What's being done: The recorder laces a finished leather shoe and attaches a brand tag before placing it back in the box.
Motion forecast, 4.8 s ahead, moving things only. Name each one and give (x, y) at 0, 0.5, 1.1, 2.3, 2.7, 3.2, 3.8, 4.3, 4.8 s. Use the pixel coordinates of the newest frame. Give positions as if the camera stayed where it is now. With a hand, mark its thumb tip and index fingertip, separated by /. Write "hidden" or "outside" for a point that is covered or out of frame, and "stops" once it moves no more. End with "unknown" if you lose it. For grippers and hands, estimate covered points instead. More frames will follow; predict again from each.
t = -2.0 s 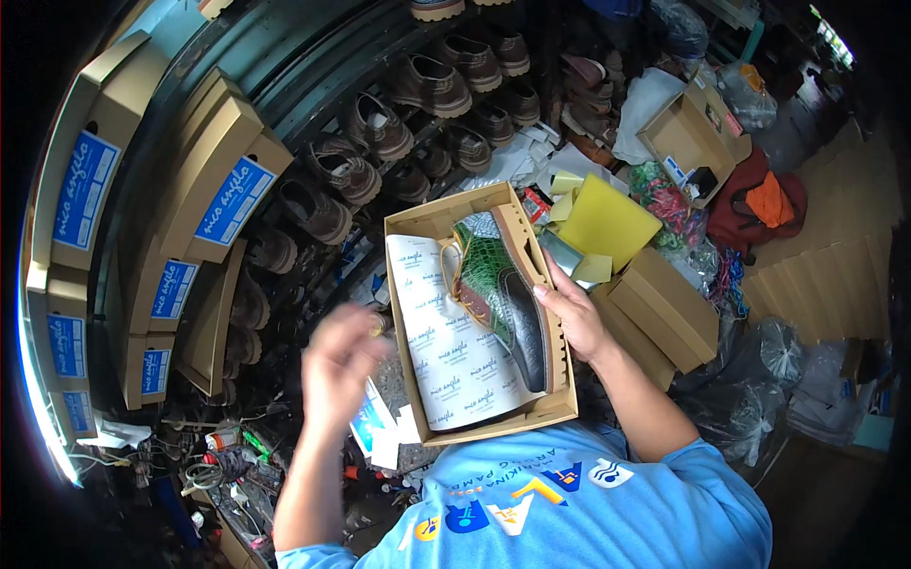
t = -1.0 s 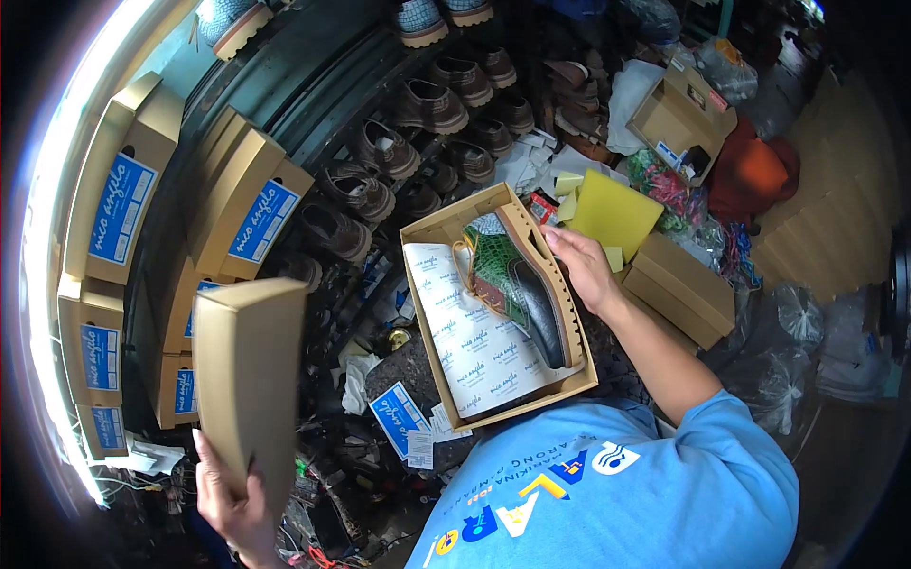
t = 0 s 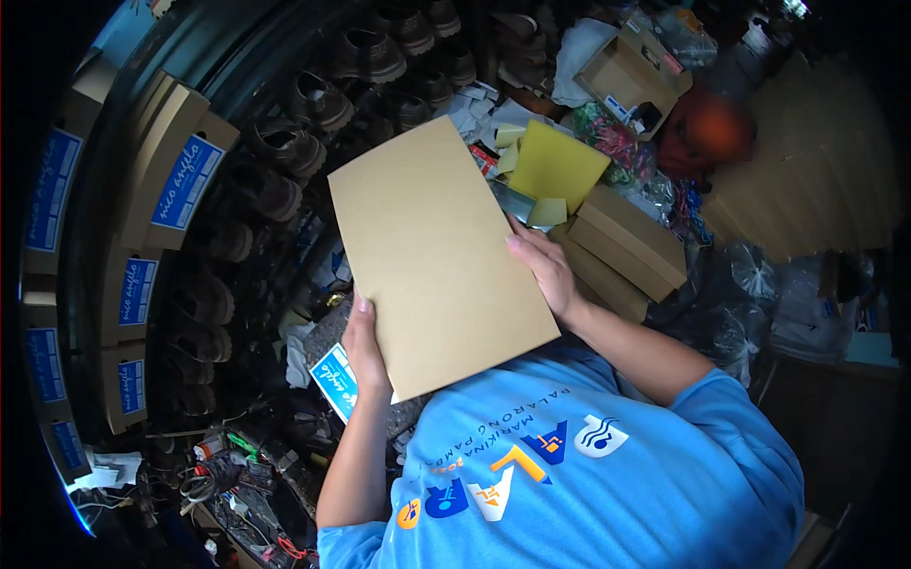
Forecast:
cardboard shoebox base: (453, 284) (483, 345) (328, 79) (293, 51) stops
cardboard shoebox lid: (438, 256) (438, 217) (293, 17) (263, 18) stops
cardboard shoebox base: (615, 260) hidden hidden (606, 273) (601, 274) (534, 307) (516, 224) (581, 85) (508, 103)
cardboard shoebox lid: (633, 235) hidden hidden (638, 239) (639, 229) (522, 224) (304, 246) (218, 283) (200, 280)
left hand: (363, 302)/(368, 287) (339, 273)/(368, 244) (176, 86)/(217, 64) (383, 272)/(370, 269) (414, 265)/(403, 233) (462, 343)/(476, 288) (284, 351)/(305, 319) (208, 360)/(220, 338) (172, 361)/(177, 341)
right hand: (510, 239)/(503, 217) (553, 180)/(500, 177) outside (630, 237)/(631, 261) (691, 243)/(682, 244) (627, 209)/(589, 207) (585, 244)/(567, 226) (666, 156)/(634, 131) (611, 179)/(619, 69)

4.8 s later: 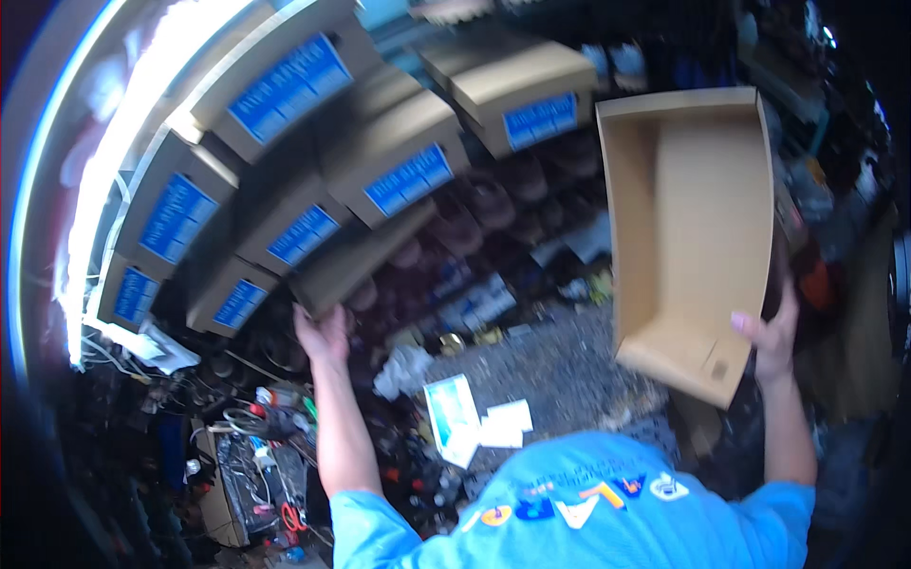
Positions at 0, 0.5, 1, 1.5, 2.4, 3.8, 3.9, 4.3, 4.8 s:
cardboard shoebox base: (686, 239) (615, 331) (616, 328) (598, 333) stops
printed white wrapping paper: hidden hidden hidden hidden (580, 168) (579, 346) (579, 342) (583, 339) (530, 346)
green and black leather shoe: (595, 64) (595, 64) (595, 64) (595, 64) hidden (598, 67) (604, 66) (693, 176) (665, 276)
left hand: (295, 306)/(307, 294) (226, 118)/(238, 96) outside unknown
right hand: (742, 319)/(766, 237) (663, 344)/(650, 326) (664, 343)/(654, 319) (649, 353)/(651, 318) (785, 205)/(752, 171) (592, 75)/(601, 54) (599, 80)/(606, 58) (706, 255)/(721, 239) (677, 382)/(691, 384)

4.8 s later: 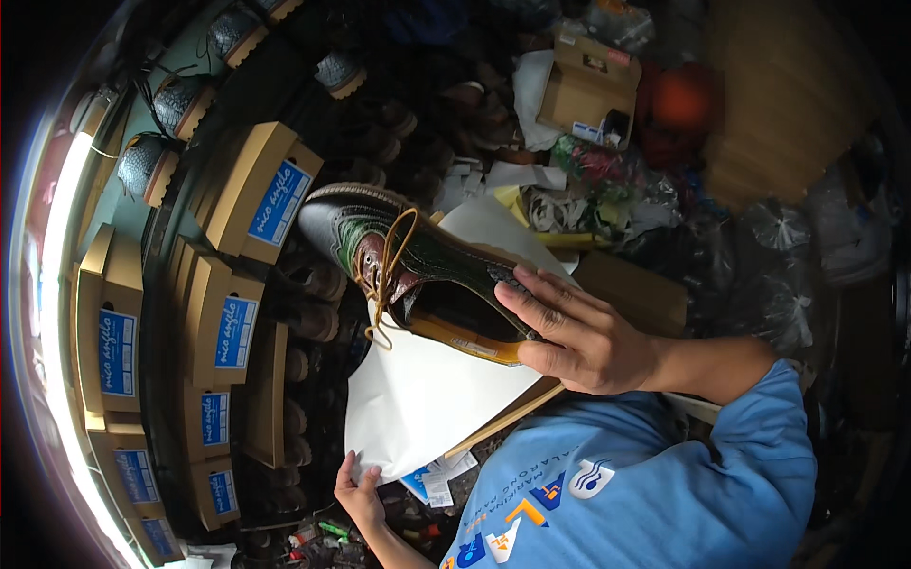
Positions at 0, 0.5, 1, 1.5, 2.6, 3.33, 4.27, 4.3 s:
cardboard shoebox base: (512, 405) (512, 405) (512, 405) (512, 405) (512, 405) (512, 405) (472, 325) (473, 322)
printed white wrapping paper: (434, 370) (420, 379) (410, 384) (380, 394) (284, 420) (475, 321) (465, 341) (451, 343)
green and black leather shoe: (427, 273) (410, 311) (444, 347) (468, 336) (443, 358) hidden hidden hidden
left hand: (378, 469)/(354, 453) (364, 479)/(342, 466) (356, 477)/(338, 466) (354, 467)/(336, 457) (274, 433)/(214, 422) (442, 413)/(402, 363) (443, 327)/(414, 286) (405, 324)/(378, 286)
right hand: (530, 351)/(547, 343) (516, 376)/(522, 367) (522, 388)/(511, 375) (470, 365)/(487, 350) (454, 356)/(455, 358) (446, 414)/(442, 398) (563, 394)/(542, 380) (563, 386)/(544, 374)

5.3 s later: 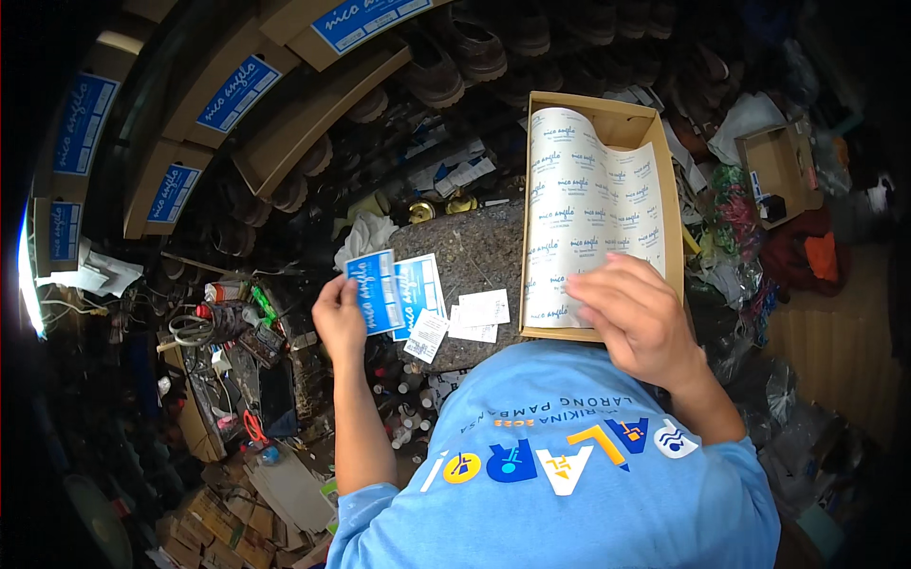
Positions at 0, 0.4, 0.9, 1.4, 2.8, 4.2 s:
blue brand label sticker: (374, 292) (478, 287) (509, 204) (516, 212) (462, 215) (583, 373)
left hand: (351, 281)/(351, 276) (493, 288)/(497, 274) (559, 272)/(550, 236) (532, 266)/(523, 242) (391, 264)/(360, 207) (532, 368)/(532, 350)
right hand: (581, 317)/(578, 290) (519, 290)/(507, 261) (559, 279)/(558, 225) (550, 286)/(547, 232) (691, 135)/(695, 118) (622, 371)/(627, 364)

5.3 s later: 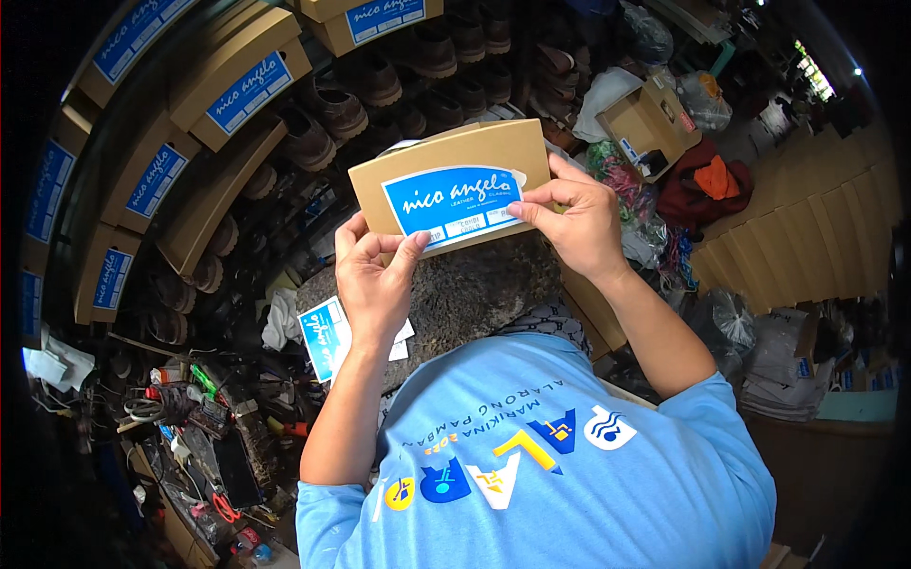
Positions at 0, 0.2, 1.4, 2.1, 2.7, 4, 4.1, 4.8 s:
cardboard shoebox base: (453, 185) (458, 179) (456, 179) (446, 194) (444, 211) (476, 204) stops
printed white wrapping paper: (406, 144) hidden hidden (414, 146) (433, 157) (445, 167) stops
green and black leather shoe: hidden hidden hidden outside outside outside outside (555, 96)
blue brand label sticker: (453, 203) (460, 200) (466, 202) (449, 217) (431, 239) hidden hidden hidden
left hand: (425, 237)/(413, 243) (427, 232)/(413, 234) (430, 230)/(413, 234) (412, 246)/(399, 259) (503, 290)/(436, 211) (529, 288)/(534, 234) (500, 299)/(502, 244) (587, 234)/(576, 127)
right hand: (517, 208)/(524, 196) (522, 209)/(530, 195) (523, 214)/(530, 203) (503, 164)/(504, 143) (495, 186)/(500, 186) outside outside (575, 180)/(615, 149)

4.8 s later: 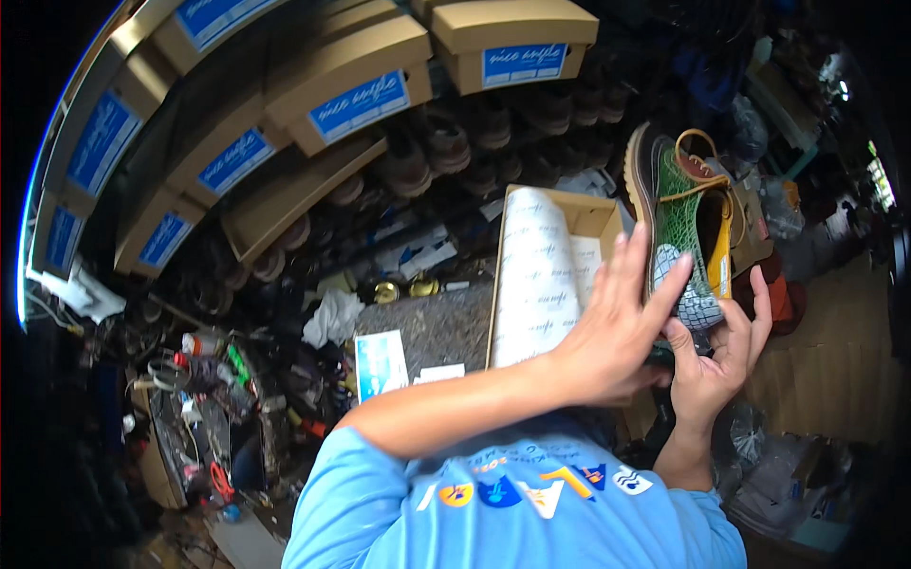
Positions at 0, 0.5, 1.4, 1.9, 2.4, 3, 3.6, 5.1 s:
green and black leather shoe: (680, 235) (610, 306) (577, 332) (577, 332) (577, 332) (577, 332) (577, 332) (602, 331)
small brand tag card: (398, 414) (398, 414) (406, 396) (435, 416) (469, 449) (565, 437) (570, 380) hidden
left hand: (658, 358)/(687, 268) (536, 386)/(573, 234) (436, 408)/(439, 399) (418, 411)/(421, 410) (449, 451)/(448, 448) (472, 413)/(488, 407) (549, 378)/(562, 358) (570, 339)/(576, 331)
right hand: (670, 318)/(712, 298) (743, 260)/(757, 228) (590, 385)/(617, 309) (485, 448)/(481, 402) (479, 442)/(472, 417) (572, 462)/(547, 411) (582, 386)/(588, 377) (606, 349)/(618, 339)

